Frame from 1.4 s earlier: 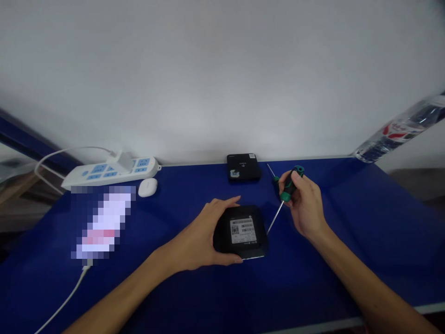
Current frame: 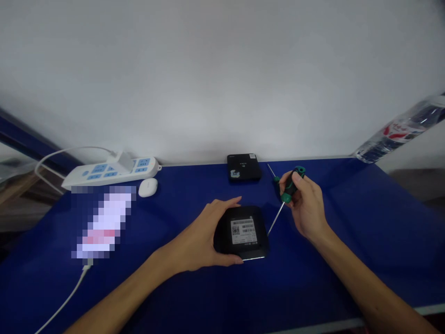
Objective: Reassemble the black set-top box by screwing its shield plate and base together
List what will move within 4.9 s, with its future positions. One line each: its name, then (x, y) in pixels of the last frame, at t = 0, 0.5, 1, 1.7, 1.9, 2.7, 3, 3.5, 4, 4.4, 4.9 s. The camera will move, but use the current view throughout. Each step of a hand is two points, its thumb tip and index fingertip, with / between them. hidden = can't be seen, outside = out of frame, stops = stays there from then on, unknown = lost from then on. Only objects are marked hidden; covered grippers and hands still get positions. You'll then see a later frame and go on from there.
green and black screwdriver: (286, 197) (287, 197) (287, 198) (287, 198) (287, 198) (287, 198) (288, 198) (291, 200) (263, 188) (274, 188) (268, 193)
right hand: (291, 171)/(281, 183) (291, 172)/(282, 183) (292, 172)/(282, 184) (293, 172)/(281, 184) (294, 172)/(281, 184) (294, 172)/(282, 184) (295, 171)/(284, 186) (303, 166)/(286, 186) (284, 153)/(254, 167) (293, 156)/(272, 195) (280, 170)/(263, 203)

